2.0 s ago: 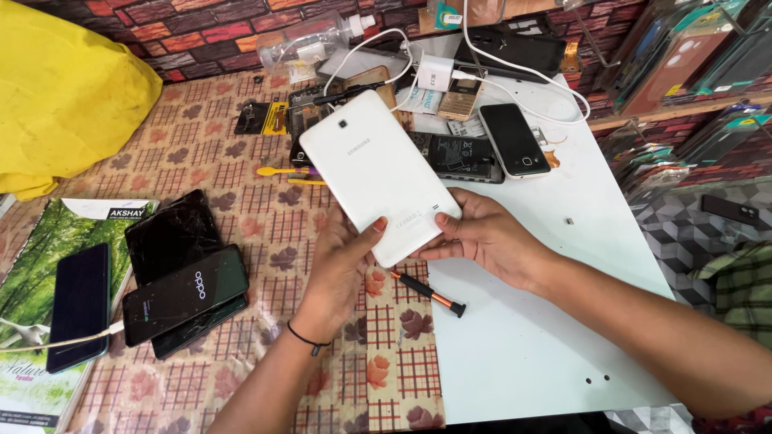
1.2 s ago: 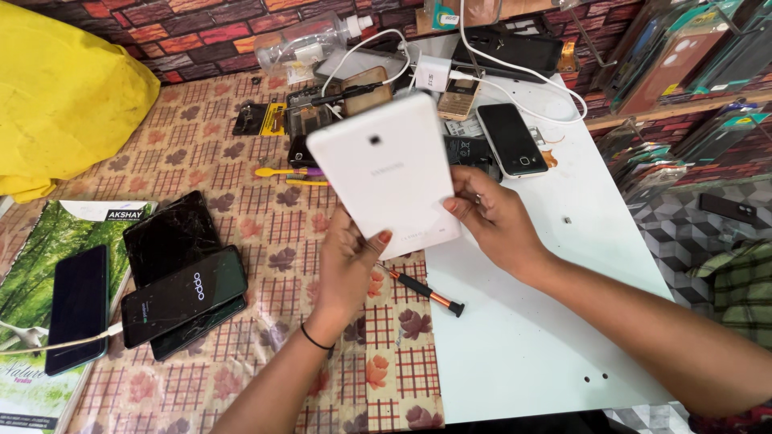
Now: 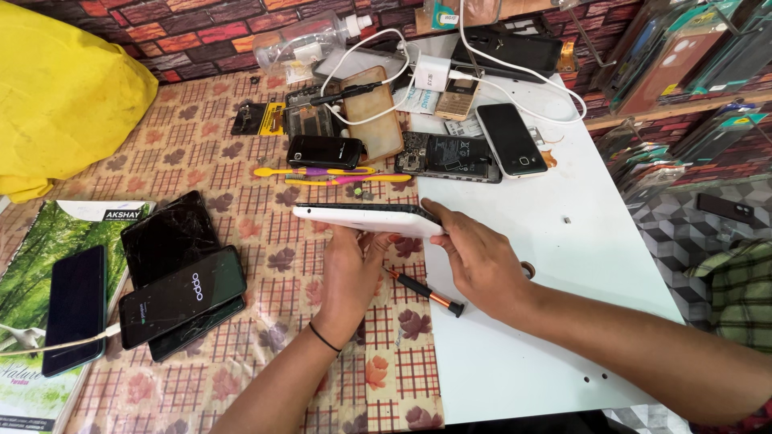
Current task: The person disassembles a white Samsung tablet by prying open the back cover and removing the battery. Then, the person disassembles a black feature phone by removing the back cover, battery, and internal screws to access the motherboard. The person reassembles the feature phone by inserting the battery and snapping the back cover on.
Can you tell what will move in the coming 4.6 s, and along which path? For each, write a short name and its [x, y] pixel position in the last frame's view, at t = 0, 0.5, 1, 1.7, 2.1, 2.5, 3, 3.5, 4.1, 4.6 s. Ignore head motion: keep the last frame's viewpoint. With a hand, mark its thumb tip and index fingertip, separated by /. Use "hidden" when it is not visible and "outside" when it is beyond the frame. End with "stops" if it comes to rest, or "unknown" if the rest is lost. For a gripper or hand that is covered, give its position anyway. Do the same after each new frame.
white Samsung tablet: [368, 218] [371, 222] [402, 240] [407, 244] [414, 238] [417, 241] [409, 240] [408, 243] [406, 245] [412, 241]
left hand: [389, 238]/[362, 229] [382, 229]/[372, 217] [377, 246]/[369, 226] [375, 245]/[370, 224] [376, 247]/[379, 228] [375, 248]/[381, 230] [370, 236]/[366, 223] [384, 245]/[366, 231] [388, 247]/[365, 230] [399, 247]/[377, 227]
right hand: [441, 239]/[430, 202] [451, 230]/[439, 214] [444, 253]/[442, 221] [452, 257]/[448, 236] [412, 300]/[426, 262] [416, 297]/[425, 266] [422, 283]/[436, 249] [430, 281]/[446, 259] [439, 286]/[451, 250] [460, 263]/[459, 252]

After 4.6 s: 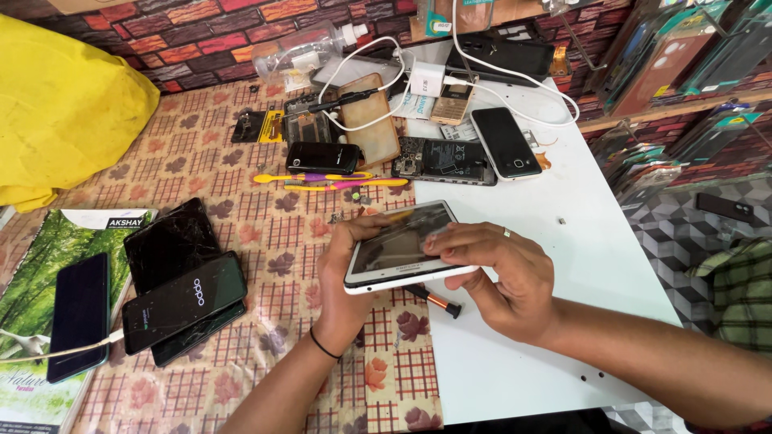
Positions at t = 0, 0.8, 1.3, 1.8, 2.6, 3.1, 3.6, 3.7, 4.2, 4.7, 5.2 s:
white Samsung tablet: [407, 247] [416, 240] [419, 241] [403, 254] [391, 248] [378, 248] [380, 244] [380, 244] [384, 248] [399, 220] [409, 232]
left hand: [395, 253]/[372, 233] [358, 257]/[363, 257] [396, 272]/[376, 250] [371, 266]/[355, 253] [412, 250]/[389, 225] [385, 252]/[392, 234] [368, 249]/[376, 229] [368, 249]/[376, 229] [376, 253]/[379, 236] [356, 230]/[354, 226] [361, 233]/[358, 214]
right hand: [453, 268]/[452, 258] [440, 262]/[447, 249] [436, 264]/[442, 251] [424, 258]/[432, 232] [444, 242]/[435, 233] [437, 250]/[429, 235] [435, 247]/[430, 226] [436, 250]/[430, 227] [438, 251]/[435, 234] [432, 234]/[437, 197] [449, 227]/[446, 211]

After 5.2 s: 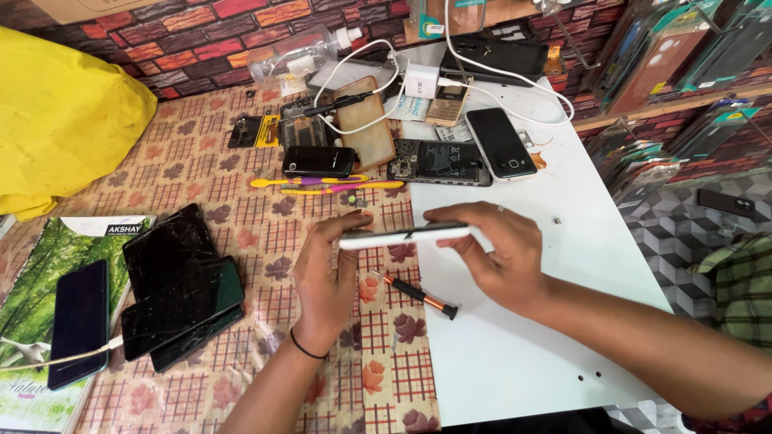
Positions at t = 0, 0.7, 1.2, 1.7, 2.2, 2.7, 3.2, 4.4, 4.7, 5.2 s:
white Samsung tablet: [404, 236] [398, 252] [403, 254] [408, 248] [407, 250] [407, 252] [369, 238] [377, 224] [381, 224] [389, 227]
left hand: [356, 238]/[353, 219] [363, 254]/[359, 241] [372, 257]/[365, 245] [400, 283]/[392, 264] [388, 278]/[388, 270] [402, 279]/[390, 269] [335, 249]/[334, 241] [293, 217]/[323, 198] [285, 215]/[323, 196] [288, 211]/[326, 193]
right hand: [443, 230]/[440, 215] [430, 269]/[429, 237] [437, 264]/[437, 239] [425, 287]/[428, 254] [423, 296]/[425, 261] [422, 293]/[428, 260] [421, 238]/[420, 210] [449, 215]/[437, 207] [454, 218]/[437, 213] [453, 228]/[473, 200]

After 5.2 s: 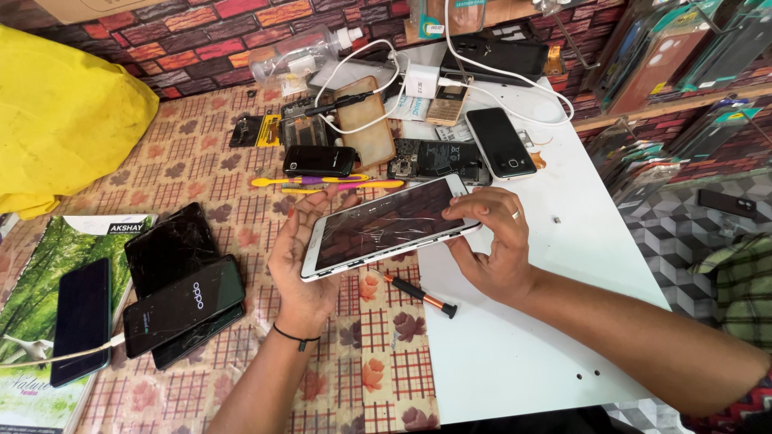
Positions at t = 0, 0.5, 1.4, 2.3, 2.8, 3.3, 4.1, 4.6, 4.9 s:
white Samsung tablet: [388, 227] [387, 229] [388, 229] [409, 255] [305, 211] [279, 215] [281, 208] [242, 214] [235, 216]
black and orange screwdriver: [419, 293] [419, 293] [419, 293] [419, 293] [419, 293] [419, 293] [410, 234] [420, 244] [422, 248]
yellow and pink toothbrush: [345, 186] [345, 186] [345, 186] [345, 186] [345, 186] [345, 186] [345, 186] [332, 201] [331, 205]
left hand: [289, 211]/[326, 192] [289, 211]/[326, 192] [293, 212]/[329, 194] [389, 253]/[390, 215] [293, 219]/[282, 205] [292, 226]/[253, 208] [367, 228]/[347, 183] [322, 227]/[302, 202] [301, 233]/[295, 225]
right hand: [453, 227]/[473, 200] [454, 233]/[467, 220] [455, 231]/[455, 223] [462, 206]/[447, 193] [437, 204]/[440, 174] [404, 250]/[406, 221] [426, 234]/[403, 212] [406, 257]/[404, 228] [405, 249]/[402, 237]

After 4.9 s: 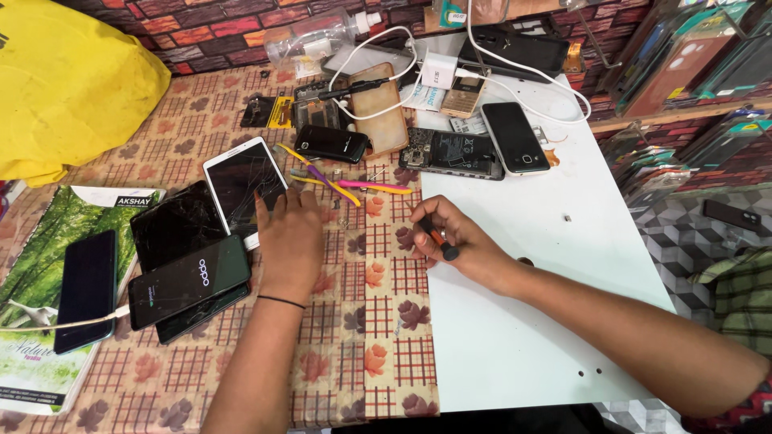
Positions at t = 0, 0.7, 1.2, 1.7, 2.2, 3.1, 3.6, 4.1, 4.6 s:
black and orange screwdriver: [435, 236] [409, 290] [412, 285] [421, 279] [460, 226] [438, 208] stops
black feature phone: [332, 143] [332, 143] [337, 135] [359, 125] [407, 251] [431, 178] [402, 218] [414, 230] [420, 231]
left hand: [311, 214]/[306, 207] [355, 200]/[358, 174] [345, 159]/[353, 120] [377, 145]/[340, 103] [417, 218]/[423, 205] [361, 198]/[397, 186] [403, 217]/[393, 194] [420, 234]/[397, 190] [427, 239]/[402, 187]
right hand: [416, 237]/[414, 225] [406, 305]/[389, 289] [414, 300]/[388, 286] [415, 284]/[386, 273] [469, 224]/[437, 210] [446, 206]/[452, 183] [452, 232]/[417, 216] [458, 270]/[414, 218] [451, 278]/[417, 216]

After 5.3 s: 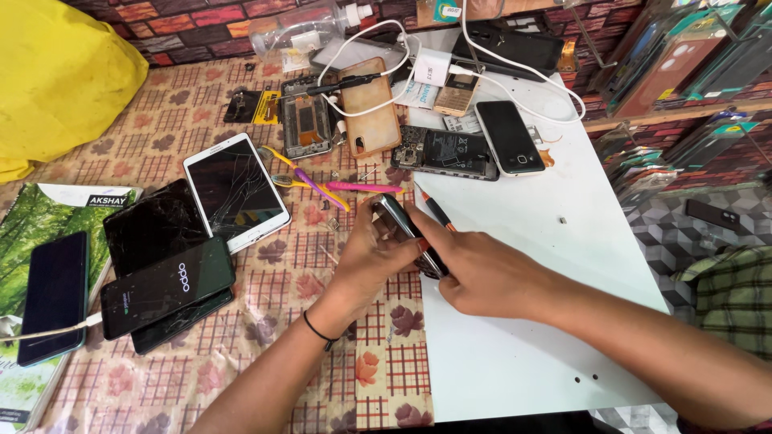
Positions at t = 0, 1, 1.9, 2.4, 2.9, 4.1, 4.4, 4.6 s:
black feature phone: [410, 234] [407, 240] [402, 241] [413, 255] [416, 259] [414, 262] [410, 267] [404, 269]
left hand: [418, 243]/[397, 203] [427, 266]/[392, 189] [401, 248]/[387, 193] [408, 268]/[414, 215] [409, 274]/[412, 217] [406, 277]/[413, 217] [420, 271]/[420, 221] [414, 263]/[415, 221]
right hand: [452, 283]/[415, 197] [454, 290]/[411, 211] [433, 280]/[425, 288] [435, 302]/[418, 318] [432, 305]/[426, 321] [425, 312]/[415, 325] [426, 315]/[421, 321] [419, 321]/[412, 325]

